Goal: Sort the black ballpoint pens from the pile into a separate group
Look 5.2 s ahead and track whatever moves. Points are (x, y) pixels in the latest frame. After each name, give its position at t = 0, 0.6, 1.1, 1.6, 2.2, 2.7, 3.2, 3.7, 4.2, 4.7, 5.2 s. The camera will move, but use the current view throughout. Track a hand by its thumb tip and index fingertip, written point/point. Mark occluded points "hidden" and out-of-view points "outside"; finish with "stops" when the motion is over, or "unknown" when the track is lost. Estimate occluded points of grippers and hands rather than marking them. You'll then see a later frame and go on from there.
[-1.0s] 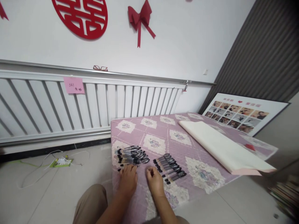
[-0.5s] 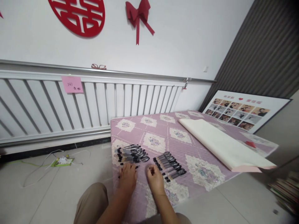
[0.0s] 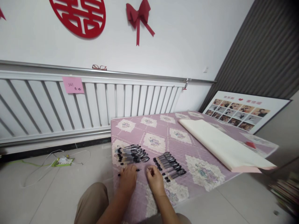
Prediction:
black ballpoint pen: (129, 172) (131, 173) (131, 173) (131, 172) (132, 172) (133, 173) (134, 173) (137, 172) stops
clear pen cap: (150, 170) (148, 173) (147, 174) (146, 174) (146, 175) (146, 175) stops
left hand: (134, 171)/(136, 171) (136, 173)/(140, 171) (136, 173)/(140, 172) (137, 173)/(140, 172) (137, 174)/(141, 173) (138, 175)/(141, 174) (138, 175)/(141, 174) (135, 174)/(138, 167) (134, 172)/(138, 172) stops
right hand: (148, 170)/(147, 171) (145, 173)/(145, 174) (145, 173)/(145, 174) (145, 173)/(144, 174) (145, 175)/(144, 175) (144, 175)/(144, 176) (144, 176)/(143, 175) (145, 175)/(143, 174) stops

